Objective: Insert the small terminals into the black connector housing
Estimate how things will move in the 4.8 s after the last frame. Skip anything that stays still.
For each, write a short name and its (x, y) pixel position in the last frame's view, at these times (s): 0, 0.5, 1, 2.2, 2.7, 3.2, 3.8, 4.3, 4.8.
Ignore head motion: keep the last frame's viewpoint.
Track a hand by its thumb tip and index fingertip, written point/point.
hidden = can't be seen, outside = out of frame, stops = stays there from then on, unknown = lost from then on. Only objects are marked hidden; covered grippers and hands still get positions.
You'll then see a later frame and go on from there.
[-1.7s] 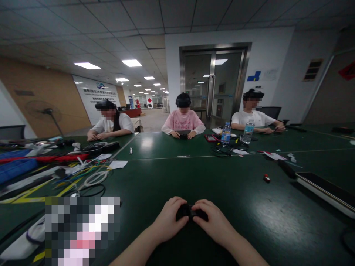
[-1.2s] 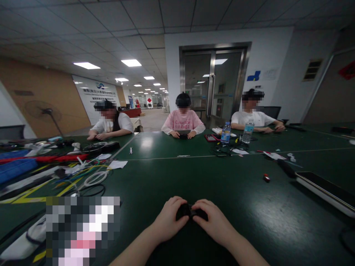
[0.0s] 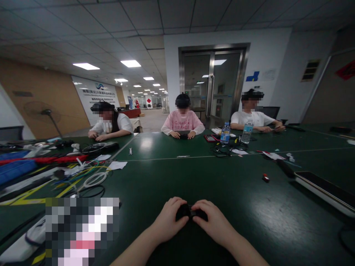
small metal terminal: hidden hidden hidden hidden (205, 191) (211, 187) (210, 187) (205, 191) (192, 208)
right hand: (195, 218)/(191, 212) (195, 218)/(191, 212) (196, 218)/(191, 212) (197, 213)/(192, 207) (207, 196)/(205, 188) (212, 191)/(211, 183) (212, 192)/(210, 184) (206, 195)/(204, 187) (197, 215)/(191, 209)

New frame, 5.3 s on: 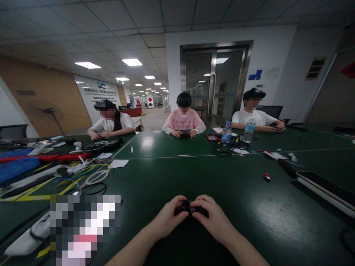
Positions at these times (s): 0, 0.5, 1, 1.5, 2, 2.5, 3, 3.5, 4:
left hand: (186, 215)/(188, 200) (187, 216)/(188, 201) (189, 220)/(189, 205) stops
right hand: (196, 214)/(189, 207) (195, 217)/(189, 206) (194, 218)/(191, 213) (194, 219)/(190, 214) (194, 220)/(190, 215) (195, 219)/(189, 212) (195, 218)/(189, 208) stops

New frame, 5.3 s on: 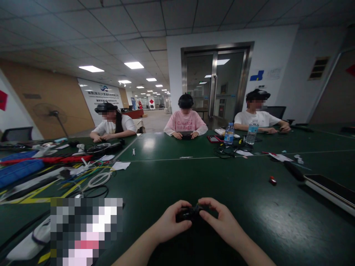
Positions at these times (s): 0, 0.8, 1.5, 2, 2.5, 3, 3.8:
small metal terminal: (198, 208) (213, 191) (215, 191) (213, 192) (208, 195) (200, 205) (194, 214)
right hand: (201, 212)/(197, 204) (215, 194)/(213, 186) (216, 193)/(215, 185) (215, 194)/(213, 187) (210, 198)/(207, 191) (202, 208)/(198, 200) (199, 226)/(192, 217)

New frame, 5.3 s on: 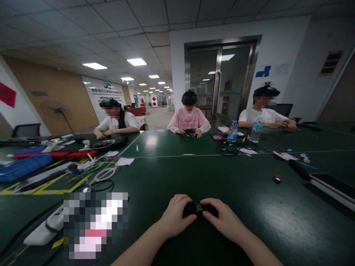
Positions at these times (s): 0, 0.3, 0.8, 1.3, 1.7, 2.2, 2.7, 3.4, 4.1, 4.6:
right hand: (205, 213)/(200, 203) (205, 213)/(200, 203) (204, 213)/(199, 203) (204, 213)/(197, 206) (203, 213)/(199, 204) (203, 216)/(197, 209) (204, 219)/(198, 212) (203, 219)/(197, 212) (203, 221)/(198, 212) (203, 217)/(197, 211)

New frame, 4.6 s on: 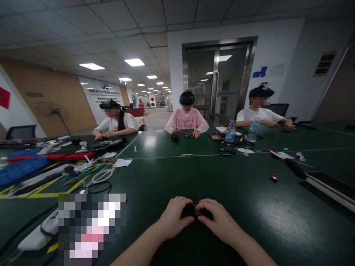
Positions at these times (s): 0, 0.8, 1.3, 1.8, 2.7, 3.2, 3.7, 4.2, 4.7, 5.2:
small metal terminal: hidden (208, 193) (214, 189) (217, 188) (196, 205) stops
left hand: (192, 221)/(194, 205) (192, 221)/(194, 205) (192, 222)/(194, 205) (191, 217)/(191, 203) (192, 218)/(193, 202) (191, 215)/(192, 201) (192, 213)/(193, 202) (192, 212)/(193, 199) stops
right hand: (201, 217)/(195, 211) (209, 198)/(207, 188) (216, 192)/(214, 185) (219, 190)/(217, 184) (200, 212)/(195, 205) (197, 212)/(193, 206) (201, 214)/(195, 198) (201, 211)/(196, 199) stops

